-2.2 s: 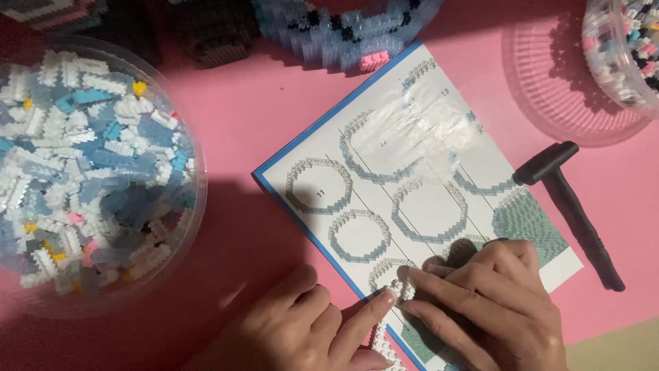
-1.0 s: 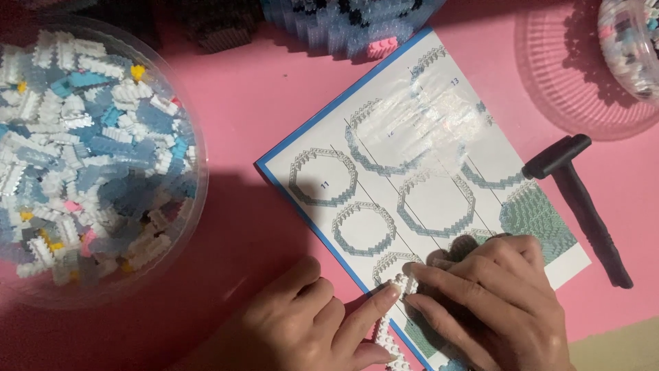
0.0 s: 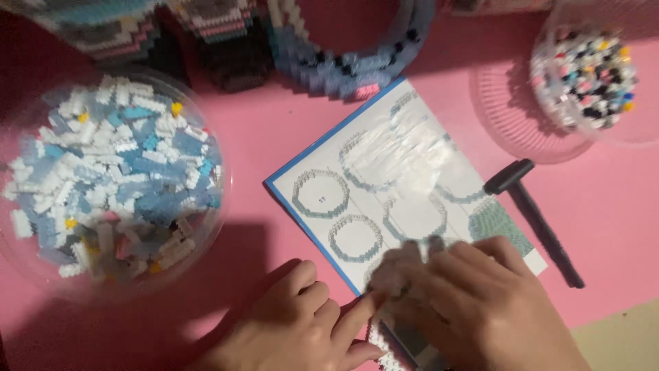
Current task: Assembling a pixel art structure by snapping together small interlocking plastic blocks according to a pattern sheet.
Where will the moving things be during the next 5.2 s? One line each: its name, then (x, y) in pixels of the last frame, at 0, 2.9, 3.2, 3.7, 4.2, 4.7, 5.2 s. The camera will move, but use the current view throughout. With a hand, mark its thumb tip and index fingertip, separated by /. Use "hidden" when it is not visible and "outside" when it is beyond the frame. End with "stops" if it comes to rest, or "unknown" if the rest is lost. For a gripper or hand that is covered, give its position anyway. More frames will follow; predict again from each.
white and blue block ring: (404, 332) hidden hidden hidden hidden (417, 326) (417, 326)
narrow white interlocking block: hidden hidden hidden outside (8, 234) (285, 281) (423, 305)
right hand: (390, 306)/(403, 279) (180, 309)/(167, 274) (94, 263)/(126, 232) outside outside/(54, 252) (433, 340)/(445, 342) (418, 334)/(432, 288)

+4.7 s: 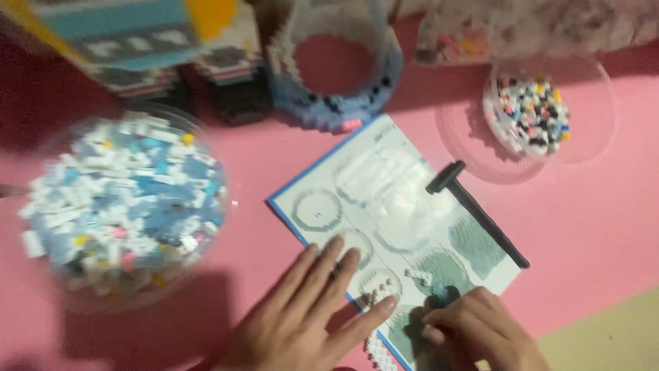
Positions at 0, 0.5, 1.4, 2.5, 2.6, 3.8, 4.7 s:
narrow white interlocking block: (271, 262) (408, 289) (403, 287) (397, 265) (397, 265) (395, 265) (397, 270)
left hand: (351, 322)/(393, 295) (375, 341)/(357, 245) (382, 351)/(382, 273) (386, 336)/(381, 268) (384, 335)/(381, 269) (384, 343)/(382, 270) (382, 331)/(381, 271)
right hand: (421, 328)/(433, 332) (405, 318)/(416, 273) (403, 313)/(404, 275) (394, 279)/(398, 254) (394, 280)/(398, 254) (393, 279)/(397, 255) (395, 287)/(405, 260)

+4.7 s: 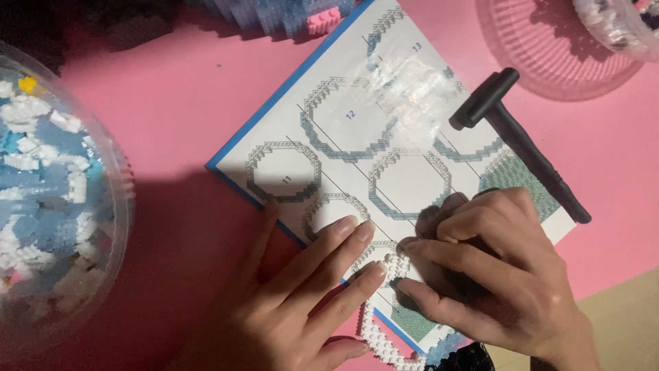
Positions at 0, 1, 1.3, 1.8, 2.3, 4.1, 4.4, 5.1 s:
small black toy hammer: (521, 143) (521, 143) (521, 143) (521, 143) (521, 143) (468, 286) (490, 294) (568, 168)
white and blue block ring: (416, 306) (415, 303) (415, 303) (416, 303) (413, 303) (427, 327) (424, 329) (429, 334)
left hand: (381, 340)/(379, 267) (378, 339)/(378, 268) (378, 344)/(379, 267) (377, 340)/(381, 266) (373, 338)/(378, 272) outside/(384, 318) outside/(382, 322) outside/(385, 319)
right hand: (399, 288)/(412, 250) (402, 273)/(410, 243) (402, 274)/(411, 246) (402, 275)/(408, 243) (400, 270)/(415, 255) (538, 334)/(514, 336) (538, 339)/(558, 344) (629, 250)/(608, 272)

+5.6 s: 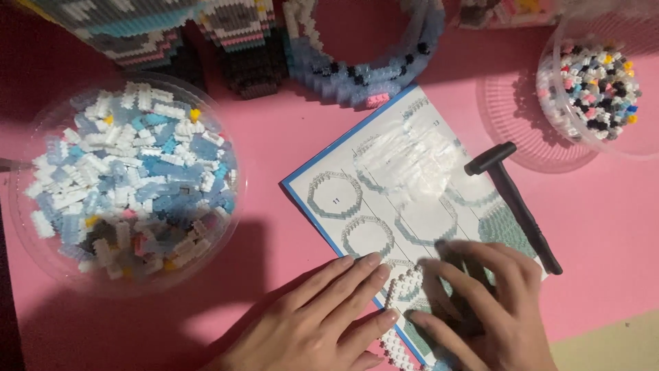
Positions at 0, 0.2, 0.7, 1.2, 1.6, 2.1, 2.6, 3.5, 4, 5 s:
white and blue block ring: (424, 319) (421, 322) (420, 330) (416, 323) (413, 318) (410, 325) (397, 332) (356, 302) stops
left hand: (389, 347)/(388, 311) (382, 343)/(391, 310) (388, 360)/(381, 271) (384, 323)/(391, 278) (383, 310)/(385, 284) (384, 317)/(387, 285) (389, 351)/(402, 290) (371, 342)/(385, 287) (378, 361)/(378, 265) (372, 341)/(371, 260)
right hand: (411, 319)/(429, 263) (420, 298)/(423, 269) (434, 301)/(458, 292) (453, 306)/(465, 294) (460, 309)/(476, 302) (441, 312)/(470, 319) (446, 315)/(462, 337) (436, 332)/(445, 295) (396, 369)/(445, 277) (591, 98)/(597, 91)

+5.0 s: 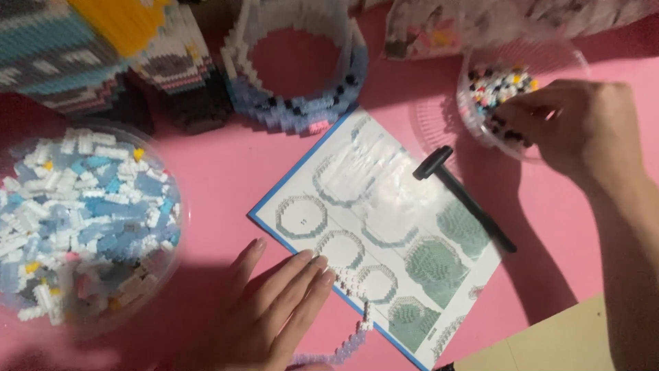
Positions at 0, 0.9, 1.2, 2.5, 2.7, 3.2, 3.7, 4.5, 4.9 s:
white and blue block ring: (321, 312) (322, 304) (325, 304) (344, 304) (336, 283) (309, 275) (307, 267) (313, 239) (322, 237)
tiny white block: hidden (467, 289) (436, 301) (386, 300) (382, 303) (371, 308) (356, 301) stops
left hand: (345, 355)/(333, 270) (346, 363)/(331, 269) (344, 356)/(322, 274) (358, 305)/(385, 285) (296, 300)/(393, 263) (329, 323)/(322, 234) (318, 331)/(323, 294) (298, 267)/(281, 290) (306, 274)/(296, 282)
right hand: (503, 106)/(506, 101) (461, 300)/(467, 290) (438, 309)/(442, 303) (390, 306)/(395, 291) (387, 313)/(391, 296) (373, 323)/(383, 312) (362, 317)/(360, 295) (363, 317)/(364, 304) (359, 314)/(360, 302)

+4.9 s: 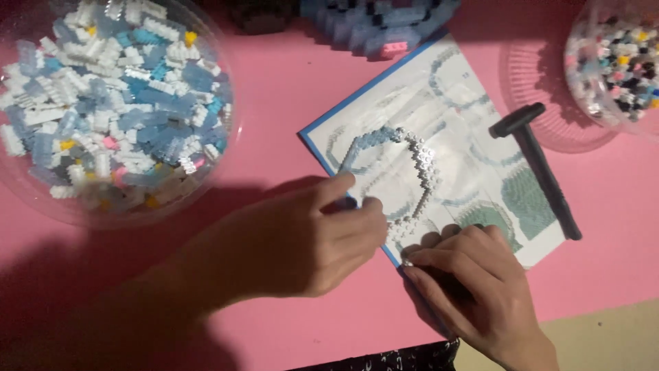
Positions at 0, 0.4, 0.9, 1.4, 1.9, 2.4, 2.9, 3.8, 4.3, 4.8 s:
small black toy hammer: (540, 167) (540, 167) (540, 167) (540, 167) (540, 167) (540, 167) (540, 167) (540, 167) (558, 184) hidden
white and blue block ring: (384, 182) (376, 204) (370, 237) (347, 245) (352, 245) (347, 243) (348, 244) (358, 242) (363, 241) (368, 239)
tiny white block: (407, 263) (419, 267) (363, 280) (328, 257) (318, 265) (314, 270) (314, 270) (338, 270) stops
left hand: (359, 220)/(346, 226) (340, 234)/(343, 225) (360, 220)/(384, 174) (327, 218)/(360, 188) (333, 224)/(367, 199) (327, 222)/(361, 198) (335, 221)/(361, 201) (341, 220)/(366, 200) (341, 229)/(371, 201) (340, 231)/(370, 203)
right hand: (409, 273)/(411, 261) (419, 274)/(423, 265) (374, 292)/(372, 269) (335, 276)/(335, 254) (332, 271)/(326, 256) (327, 279)/(322, 265) (325, 276)/(321, 260) (467, 252)/(448, 261) (576, 227)/(574, 255) unknown

